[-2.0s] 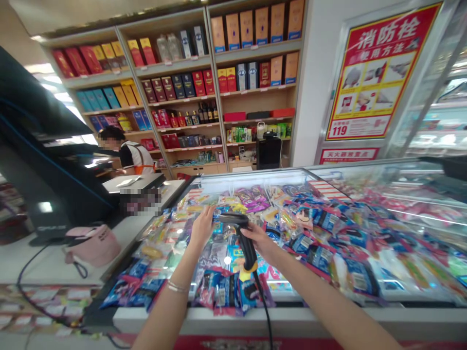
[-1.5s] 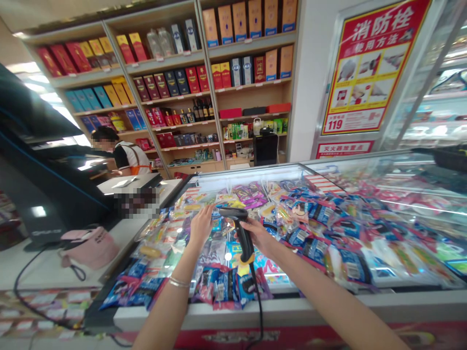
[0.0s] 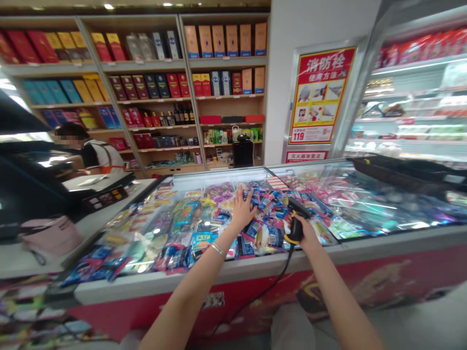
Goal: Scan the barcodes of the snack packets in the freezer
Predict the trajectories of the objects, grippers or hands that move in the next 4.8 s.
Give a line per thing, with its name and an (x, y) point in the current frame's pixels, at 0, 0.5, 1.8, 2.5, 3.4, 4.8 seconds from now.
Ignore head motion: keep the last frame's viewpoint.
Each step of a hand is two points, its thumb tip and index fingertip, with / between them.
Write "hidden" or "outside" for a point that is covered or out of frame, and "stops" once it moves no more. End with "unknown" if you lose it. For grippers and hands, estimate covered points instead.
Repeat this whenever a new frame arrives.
black and yellow barcode scanner: (297, 220) (264, 207) (206, 222) (210, 220) (211, 220) (297, 226)
clear packet with yellow snack: hidden hidden (167, 216) (187, 211) (189, 210) (238, 200)
left hand: (255, 207)/(252, 189) (200, 201)/(195, 186) (169, 214)/(162, 217) (185, 213)/(190, 204) (184, 213)/(188, 203) (247, 198)/(246, 191)
right hand: (293, 215)/(293, 216) (257, 201)/(260, 203) (196, 217)/(199, 218) (202, 215)/(204, 216) (202, 214)/(204, 215) (288, 220)/(290, 218)

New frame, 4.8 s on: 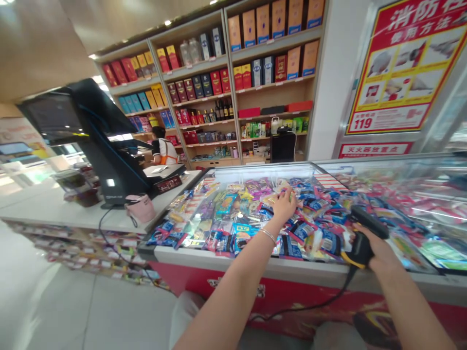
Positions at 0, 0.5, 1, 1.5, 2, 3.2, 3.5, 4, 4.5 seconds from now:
black and yellow barcode scanner: (364, 237) (322, 214) (288, 194) (241, 208) (237, 215) stops
clear packet with yellow snack: (281, 196) (272, 201) stops
clear packet with yellow snack: hidden hidden hidden (181, 196) (181, 201) (216, 193) stops
left hand: (294, 196)/(292, 188) (292, 189)/(277, 172) (210, 183)/(198, 170) (184, 192)/(180, 190) (188, 200)/(183, 201) (220, 192)/(215, 187) (224, 195)/(221, 189) stops

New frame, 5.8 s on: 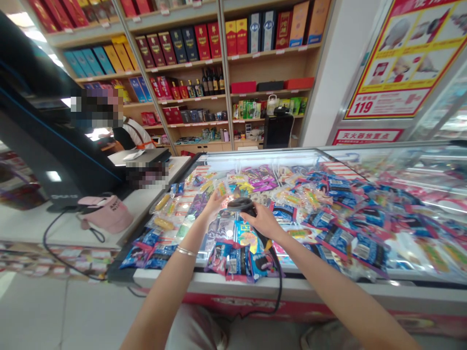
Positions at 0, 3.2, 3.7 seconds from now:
black and yellow barcode scanner: (250, 215) (417, 221) (272, 203)
clear packet with yellow snack: (222, 193) (297, 181) hidden
left hand: (230, 194)/(226, 187) (298, 173)/(294, 172) (208, 188)/(208, 181)
right hand: (241, 213)/(244, 211) (394, 202)/(395, 207) (262, 195)/(264, 199)

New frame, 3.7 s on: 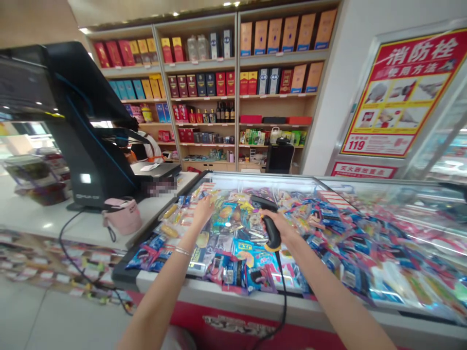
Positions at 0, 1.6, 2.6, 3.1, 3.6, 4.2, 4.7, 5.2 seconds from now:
black and yellow barcode scanner: (269, 221) (255, 232) (255, 231) (254, 231) (267, 221) (385, 247) (387, 255) hidden
clear packet with yellow snack: (207, 199) (222, 205) (224, 206) (224, 206) (254, 208) (300, 210) (302, 217) (295, 222)
left hand: (213, 203)/(213, 196) (231, 205)/(226, 201) stops
right hand: (260, 212)/(262, 216) (248, 232)/(251, 237) (248, 233)/(250, 237) (249, 233)/(251, 236) (258, 215)/(259, 217) (374, 233)/(376, 238) (377, 240)/(379, 247) unknown

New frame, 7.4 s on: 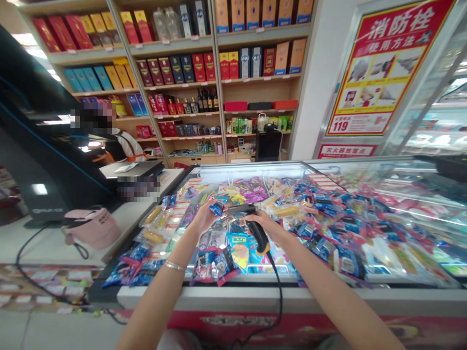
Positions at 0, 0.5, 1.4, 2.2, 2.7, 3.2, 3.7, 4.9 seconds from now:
black and yellow barcode scanner: (252, 225) (254, 220) (255, 220) (249, 218) (245, 220) (246, 221) (335, 215) (393, 239)
blue and pink snack packet: (217, 207) (220, 205) (224, 207) (218, 209) (217, 212) (220, 212) (253, 194) hidden
left hand: (216, 200)/(221, 199) (226, 208)/(225, 196) (229, 210)/(229, 198) (220, 203)/(217, 198) (223, 203)/(222, 200) (223, 204)/(223, 201) (259, 192)/(253, 184) (288, 191)/(284, 185)
right hand: (245, 218)/(244, 220) (250, 210)/(248, 214) (251, 210)/(248, 212) (244, 224)/(247, 224) (242, 227)/(245, 226) (242, 226)/(246, 225) (324, 204)/(321, 207) (378, 222)/(365, 224)

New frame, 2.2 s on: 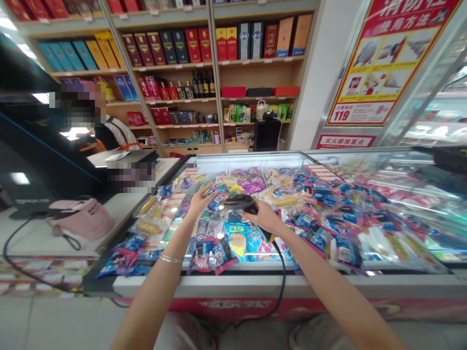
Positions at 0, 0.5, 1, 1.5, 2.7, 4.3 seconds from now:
black and yellow barcode scanner: (247, 208) (243, 210) (243, 211) (336, 206) (392, 229) (245, 236)
blue and pink snack packet: (215, 199) (214, 202) (217, 202) (249, 183) hidden hidden
left hand: (217, 193)/(214, 188) (220, 193)/(219, 190) (221, 194)/(220, 191) (257, 182)/(252, 174) (288, 181)/(284, 175) unknown
right hand: (241, 214)/(245, 214) (240, 217)/(243, 217) (240, 216)/(244, 215) (326, 195)/(322, 197) (378, 212)/(365, 214) (238, 227)/(237, 226)

